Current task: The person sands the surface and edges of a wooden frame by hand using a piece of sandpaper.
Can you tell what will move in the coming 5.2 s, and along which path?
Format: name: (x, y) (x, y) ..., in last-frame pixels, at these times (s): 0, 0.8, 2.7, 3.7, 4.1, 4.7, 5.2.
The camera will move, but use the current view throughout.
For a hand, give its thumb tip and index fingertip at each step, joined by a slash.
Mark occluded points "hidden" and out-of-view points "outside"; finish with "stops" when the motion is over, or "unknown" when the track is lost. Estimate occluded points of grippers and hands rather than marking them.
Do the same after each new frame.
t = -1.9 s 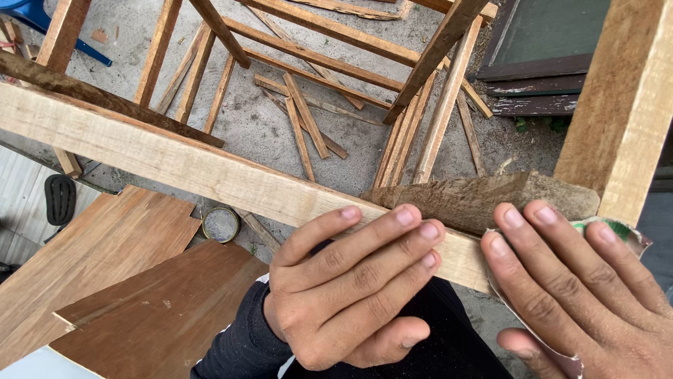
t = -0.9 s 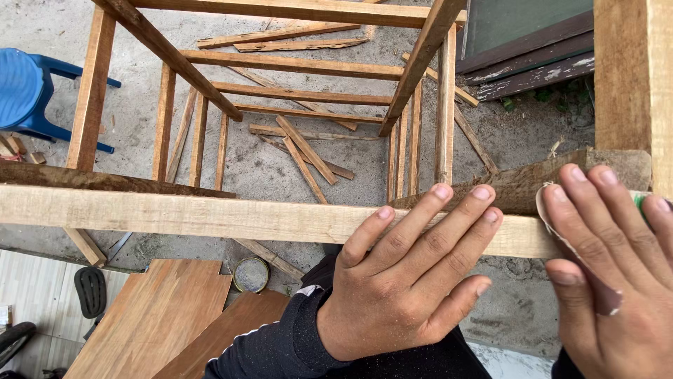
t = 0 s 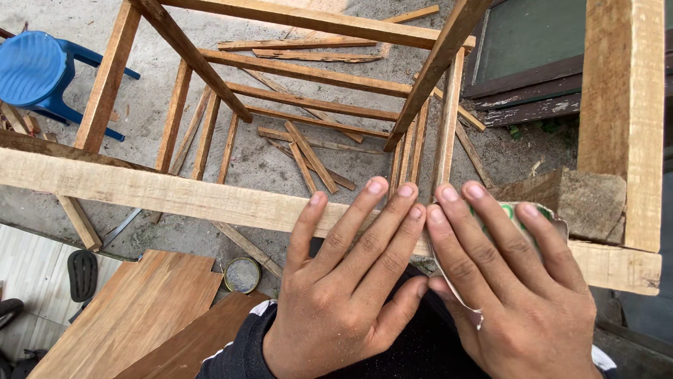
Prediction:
folded piece of sandpaper with green-printed backing: (496, 242) (470, 242) hidden (455, 246) (466, 241) (433, 245) (515, 251)
left hand: (421, 278)/(417, 210) (398, 281)/(392, 213) (399, 286)/(423, 242) (353, 285)/(352, 221) (355, 289)/(353, 221) (367, 297)/(363, 221) (396, 325)/(400, 241)
right hand: (443, 279)/(444, 216) (413, 266)/(420, 212) unknown

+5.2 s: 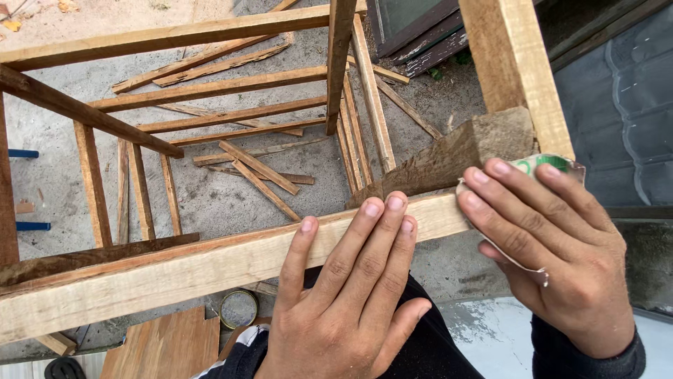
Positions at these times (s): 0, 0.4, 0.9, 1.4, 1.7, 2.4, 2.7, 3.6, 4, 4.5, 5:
folded piece of sandpaper with green-printed backing: (523, 200) (500, 222) (496, 227) (488, 218) (495, 217) (468, 213) (437, 222) (423, 223) (424, 233) (434, 236) (437, 234)
left hand: (436, 308)/(413, 226) (438, 306)/(413, 229) (447, 318)/(424, 232) (420, 308)/(400, 228) (397, 295)/(367, 226) (391, 290)/(361, 225) (386, 278)/(361, 218) (369, 281)/(354, 222) (368, 288)/(363, 234) (357, 280)/(339, 231) (357, 272)/(344, 223)
right hand: (458, 245)/(446, 202) (441, 258)/(433, 211) (449, 261)/(440, 215) (443, 261)/(432, 217) (437, 258)/(430, 215) (419, 252)/(408, 210) (396, 266)/(385, 222) (383, 257)/(376, 215) (387, 258)/(381, 221) (385, 257)/(375, 216) (386, 267)/(377, 218)

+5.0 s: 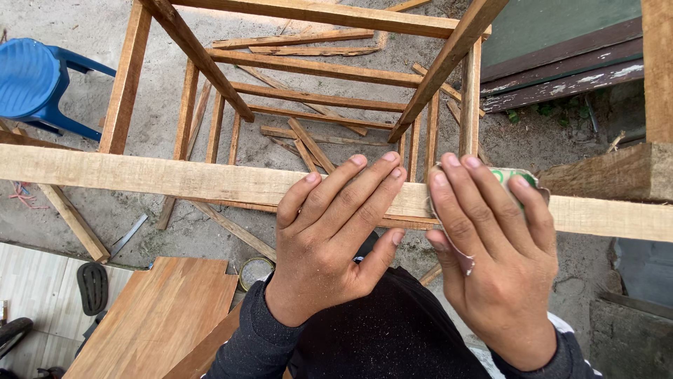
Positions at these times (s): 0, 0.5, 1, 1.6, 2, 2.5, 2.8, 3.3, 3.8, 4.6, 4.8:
folded piece of sandpaper with green-printed backing: (488, 202) (470, 188) (478, 176) (495, 174) (525, 170) (497, 186) (489, 179) (506, 181) (463, 184) (457, 187) (480, 184)
left hand: (399, 228)/(400, 177) (397, 233)/(395, 169) (395, 240)/(388, 165) (404, 245)/(391, 166) (408, 233)/(400, 160) (409, 225)/(398, 153) (409, 225)/(390, 154) (405, 235)/(390, 160) (405, 253)/(399, 178) (406, 253)/(396, 179) (403, 248)/(391, 176)
right hand: (428, 229)/(433, 178) (420, 214)/(423, 163) (417, 196)/(423, 146) (446, 190)/(449, 142) (462, 184)/(465, 138) (440, 207)/(443, 154) (438, 201)/(441, 150) (444, 198)/(444, 150) (415, 194)/(424, 150) (410, 203)/(416, 158) (424, 199)/(429, 152)

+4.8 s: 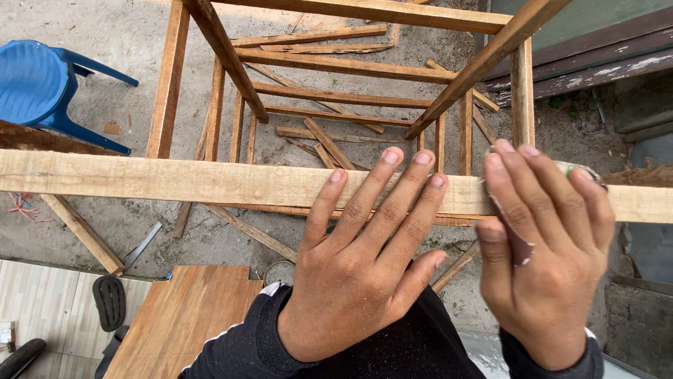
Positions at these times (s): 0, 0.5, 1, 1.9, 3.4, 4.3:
folded piece of sandpaper with green-printed backing: (545, 197) (510, 208) (523, 221) (500, 190) (479, 195) (462, 189)
left hand: (447, 259)/(441, 184) (437, 245)/(431, 176) (423, 255)/(417, 184) (405, 241)/(392, 170) (415, 246)/(415, 170) (404, 264)/(396, 177)
right hand: (478, 210)/(484, 159) (453, 229)/(460, 177) (450, 243)/(455, 189) (443, 218)/(456, 159) (416, 225)/(431, 166) (405, 222)/(416, 165)

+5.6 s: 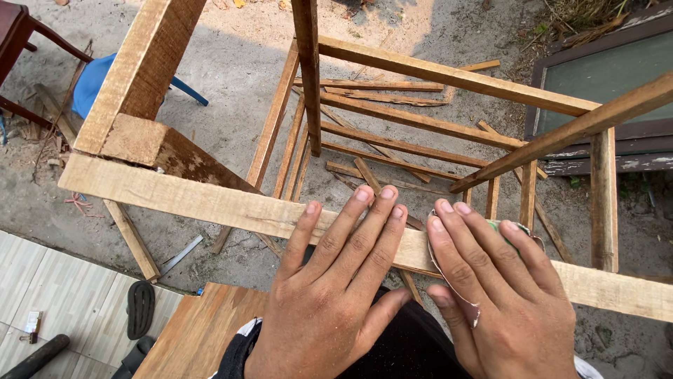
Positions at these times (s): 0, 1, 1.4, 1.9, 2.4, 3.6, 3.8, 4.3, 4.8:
folded piece of sandpaper with green-printed backing: (486, 255) (484, 251) (480, 242) (483, 249) (502, 257) (483, 294) (516, 306) (410, 325) (297, 349)
left hand: (413, 300)/(402, 216) (432, 312)/(407, 220) (429, 288)/(412, 210) (409, 264)/(420, 204) (413, 282)/(415, 208) (415, 354)/(409, 266) (408, 356)/(405, 271) outside/(339, 296) outside/(248, 298)
right hand: (420, 284)/(429, 221) (420, 295)/(432, 223) (419, 277)/(428, 213) (415, 269)/(437, 212) (434, 272)/(450, 217) (415, 317)/(436, 247) (435, 327)/(456, 251) (349, 347)/(380, 267) (231, 376)/(279, 291)

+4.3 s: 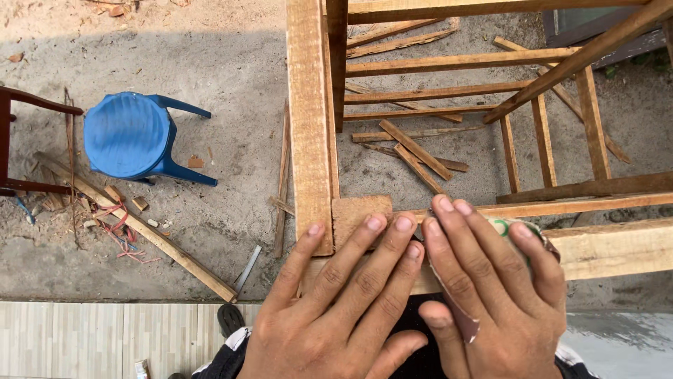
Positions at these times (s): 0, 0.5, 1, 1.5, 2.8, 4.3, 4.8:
folded piece of sandpaper with green-printed backing: (490, 258) (389, 294) (363, 312) (345, 313) (294, 303) (241, 287) (277, 321)
left hand: (422, 335)/(411, 246) (327, 367)/(329, 259) outside/(260, 249) outside/(250, 240) (138, 311)/(262, 202) (155, 199)/(259, 168) (173, 183)/(274, 143)
right hand: (434, 287)/(445, 213) (333, 328)/(355, 250) (293, 343)/(317, 267) (272, 351)/(305, 265) (220, 334)/(272, 261) (185, 244)/(261, 230) (222, 282)/(300, 268)

